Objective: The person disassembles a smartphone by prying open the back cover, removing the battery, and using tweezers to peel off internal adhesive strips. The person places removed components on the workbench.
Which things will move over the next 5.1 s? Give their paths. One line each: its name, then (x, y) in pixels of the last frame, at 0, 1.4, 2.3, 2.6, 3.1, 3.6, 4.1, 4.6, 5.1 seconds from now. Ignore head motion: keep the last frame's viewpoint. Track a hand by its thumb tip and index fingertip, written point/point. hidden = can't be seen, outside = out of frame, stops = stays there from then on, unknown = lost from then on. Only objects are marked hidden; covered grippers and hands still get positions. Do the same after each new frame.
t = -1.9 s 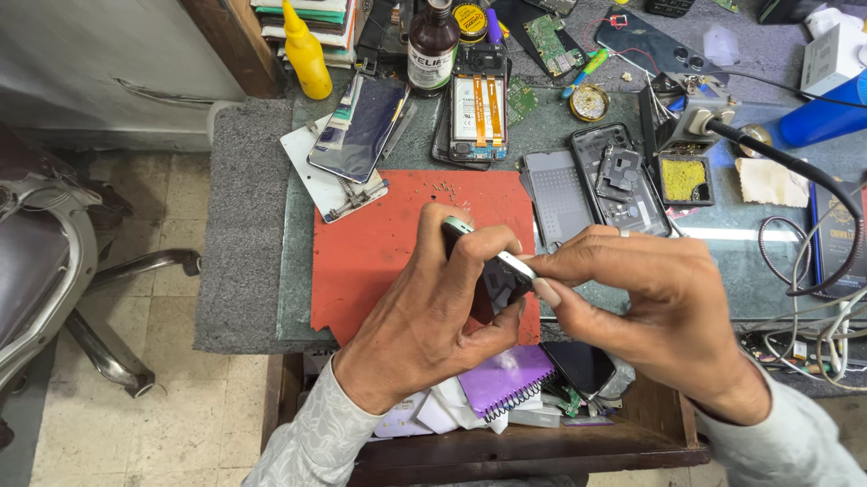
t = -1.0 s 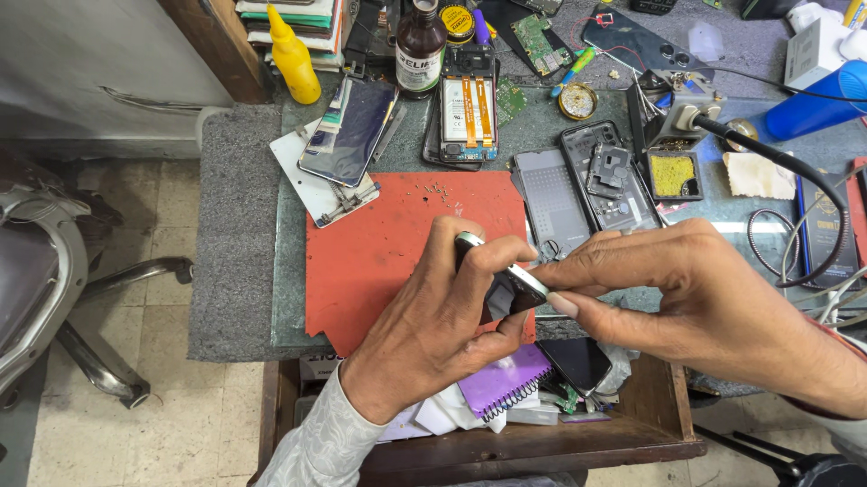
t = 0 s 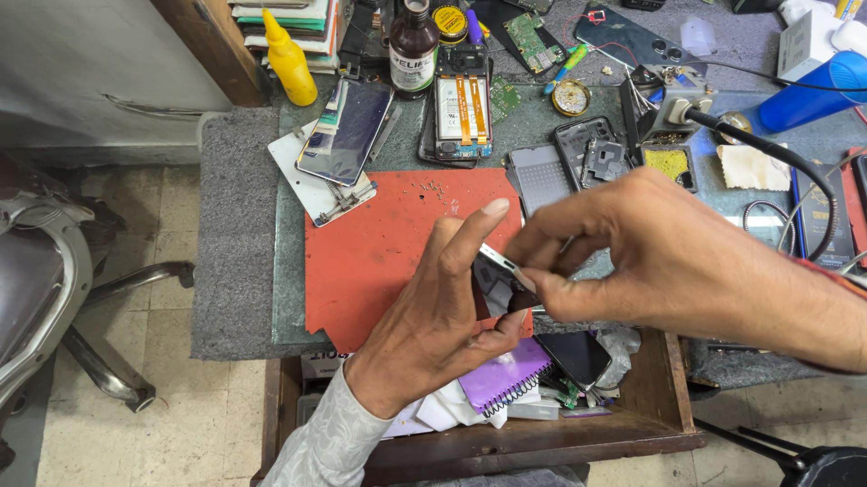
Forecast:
smartphone body: (501, 281) (412, 260) (436, 266) (411, 266) (400, 276) (399, 280) (405, 266) (411, 254) (423, 250)
green phone back frame: (505, 266) (416, 256) (441, 257) (414, 263) (401, 273) (400, 276) (405, 262) (412, 248) (422, 245)
left hand: (532, 321)/(496, 203) (449, 269)/(370, 192) (455, 293)/(411, 210) (424, 270)/(365, 207) (405, 278)/(347, 224) (406, 281)/(346, 227) (460, 318)/(365, 199) (460, 300)/(372, 185) (482, 302)/(401, 191)
right hand: (540, 294)/(517, 272) (486, 320)/(487, 308) (448, 254)/(444, 220) (503, 271)/(493, 252) (486, 324)/(469, 298) (481, 321)/(471, 299) (475, 333)/(465, 294) (480, 299)/(469, 271) (450, 277)/(435, 226)

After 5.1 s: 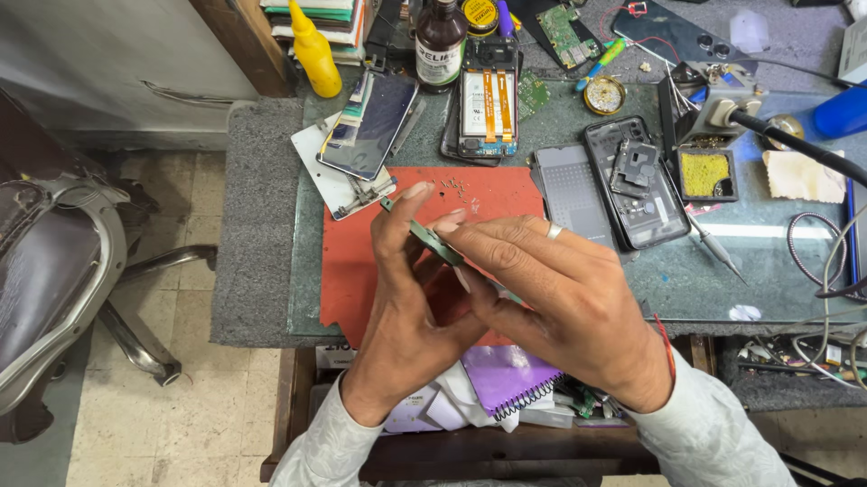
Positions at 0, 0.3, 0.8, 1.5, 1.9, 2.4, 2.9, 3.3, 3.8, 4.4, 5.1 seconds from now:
smartphone body: (439, 250) (436, 245) (432, 246) (403, 266) (411, 276) (410, 254) (434, 253) (440, 230) (506, 236) (517, 240) (509, 239)
green phone back frame: (439, 245) (437, 240) (432, 239) (406, 261) (414, 273) (410, 252) (433, 252) (442, 229) (516, 218) (541, 215) (534, 219)
phone battery with orange pull tab: hidden hidden hidden (418, 272) (423, 285) (435, 277) (450, 273) hidden hidden hidden hidden
left hand: (499, 306)/(420, 189) (493, 292)/(429, 194) (486, 290)/(405, 189) (376, 270)/(356, 176) (384, 288)/(366, 181) (436, 256)/(415, 189) (450, 253)/(415, 183) (496, 256)/(402, 181) (516, 298)/(486, 174) (528, 300)/(484, 182) (511, 292)/(470, 185)
right hand: (466, 280)/(452, 228) (469, 273)/(453, 229) (475, 261)/(464, 222) (496, 311)/(484, 288) (499, 322)/(490, 295) (472, 280)/(486, 243) (477, 250)/(478, 226) (466, 285)/(476, 233) (537, 270)/(543, 227) (560, 261)/(573, 229) (573, 260)/(558, 222)

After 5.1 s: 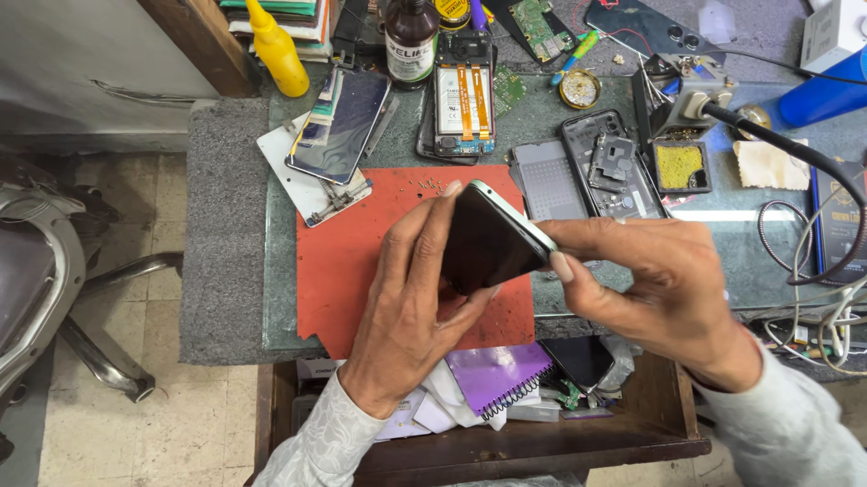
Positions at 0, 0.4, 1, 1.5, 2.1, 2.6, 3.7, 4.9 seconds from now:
smartphone body: (490, 239) (491, 243) (460, 237) (445, 262) (435, 262) (437, 257) (434, 323) (396, 339)
green phone back frame: (515, 218) (513, 213) (463, 228) (458, 257) (443, 255) (442, 251) (434, 322) (396, 338)
phone battery with orange pull tab: hidden hidden hidden (476, 277) (457, 280) (458, 278) (445, 342) (405, 358)
left hand: (494, 292)/(449, 186) (494, 294)/(455, 189) (485, 304)/(413, 188) (466, 310)/(448, 251) (459, 319)/(438, 260) (462, 306)/(444, 260) (366, 290)/(459, 277) (333, 316)/(414, 290)
right hand: (555, 259)/(539, 221) (549, 246)/(520, 197) (507, 255)/(472, 142) (452, 301)/(441, 204) (415, 309)/(434, 199) (410, 295)/(444, 198) (462, 247)/(452, 240) (502, 217)/(507, 214)

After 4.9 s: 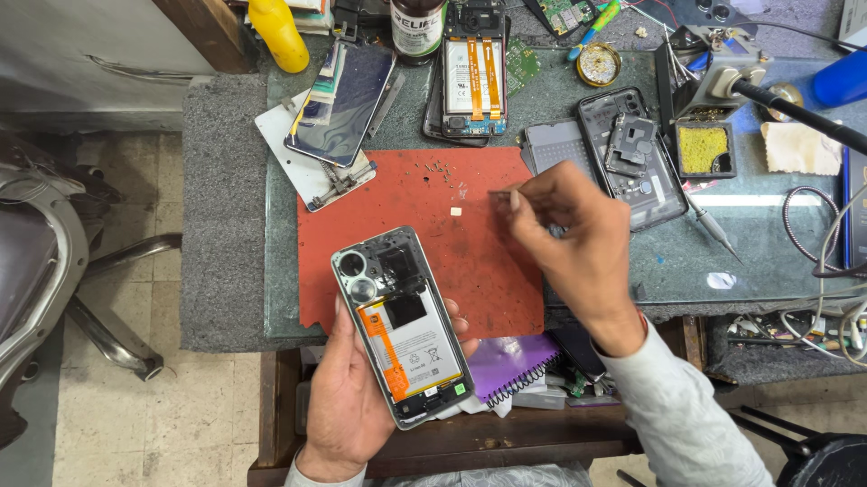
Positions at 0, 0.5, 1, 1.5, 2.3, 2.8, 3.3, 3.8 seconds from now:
smartphone body: (401, 327) (390, 318) (402, 304) (398, 301) (396, 277) (395, 275) (404, 279) (416, 282)
green phone back frame: (401, 326) (390, 316) (406, 302) (401, 298) (423, 275) (428, 270) (440, 266) (437, 260)
phone battery with orange pull tab: (410, 346) (402, 337) (418, 322) (413, 319) (430, 302) (421, 298) (422, 294) (432, 291)
small SIM card tray: (501, 193) (472, 211) (483, 204) (493, 198) stops
left hand: (337, 303)/(419, 278) (320, 299)/(404, 268) (337, 289)/(406, 246) (332, 286)/(404, 246) (357, 271)/(409, 235) (340, 273)/(405, 232) (341, 275)/(400, 232) (366, 282)/(426, 234)
right hand: (512, 202)/(518, 199) (473, 223)/(470, 204) (467, 217)/(479, 208) (505, 188)/(510, 174) (436, 366)/(466, 247) (448, 356)/(481, 250) (477, 338)/(499, 253) (465, 336)/(531, 268)

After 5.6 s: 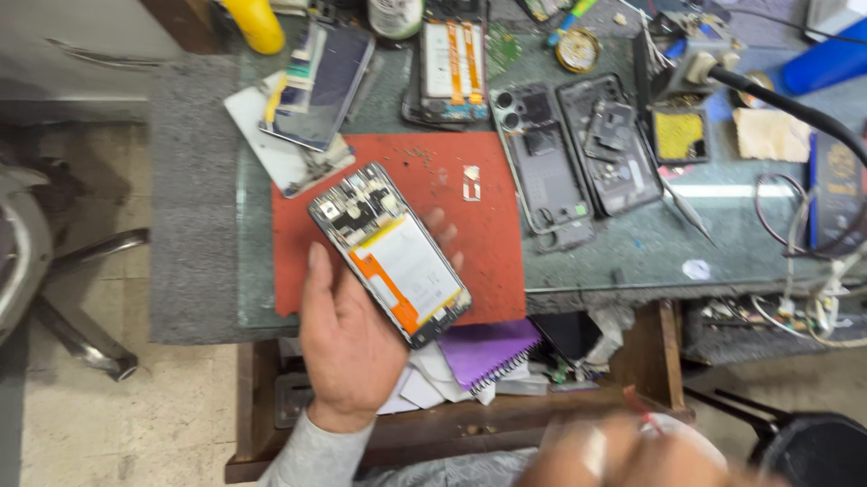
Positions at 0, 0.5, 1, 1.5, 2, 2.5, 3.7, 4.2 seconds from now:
smartphone body: (390, 254) (406, 224) (434, 196) (452, 224) (458, 229) (421, 200) (398, 190) (394, 191)
phone battery with orange pull tab: (402, 273) (416, 249) (439, 223) (454, 249) (458, 254) (435, 221) (420, 209) (417, 209)
left hand: (310, 248)/(402, 205) (318, 202)/(431, 173) (362, 162)/(471, 160) (393, 196)/(462, 185) (402, 197)/(489, 201) (355, 190)/(452, 163) (337, 212)/(409, 152) (337, 218)/(405, 154)

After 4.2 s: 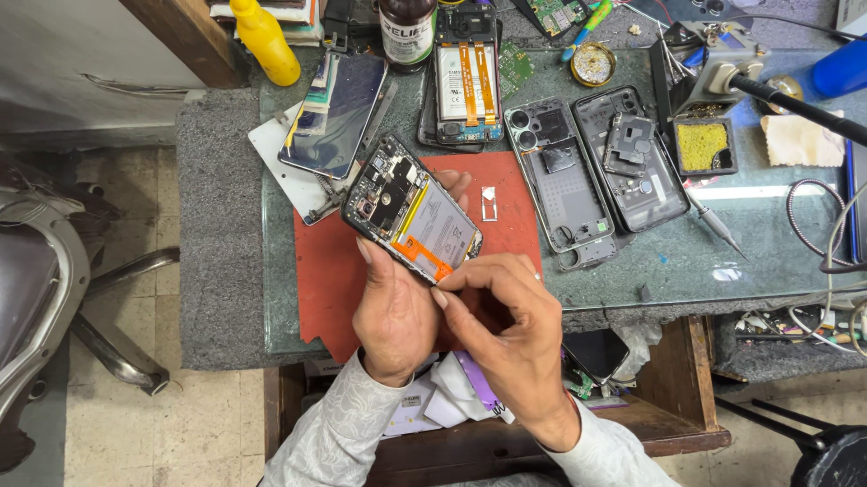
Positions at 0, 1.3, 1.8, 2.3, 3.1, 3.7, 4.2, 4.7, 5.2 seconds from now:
smartphone body: (412, 214) (419, 226) (416, 224) (412, 221) (421, 225) (409, 225) (427, 239) (404, 222) (443, 236)
phone battery with orange pull tab: (435, 231) (443, 246) (440, 244) (436, 243) (448, 240) (439, 240) (491, 235) (544, 278) (514, 286)
left hand: (357, 244)/(421, 176) (381, 270)/(431, 188) (376, 267)/(424, 188) (365, 250)/(424, 185) (408, 280)/(379, 168) (383, 258)/(389, 178) (443, 261)/(380, 165) (342, 223)/(416, 166) (390, 234)/(460, 208)
right hand: (441, 297)/(453, 280) (463, 297)/(500, 301) (459, 280)/(493, 263) (451, 300)/(489, 307) (452, 284)/(457, 276) (478, 289)/(481, 279) (577, 239)/(602, 244) (595, 244)/(605, 221) (515, 226)/(522, 209)

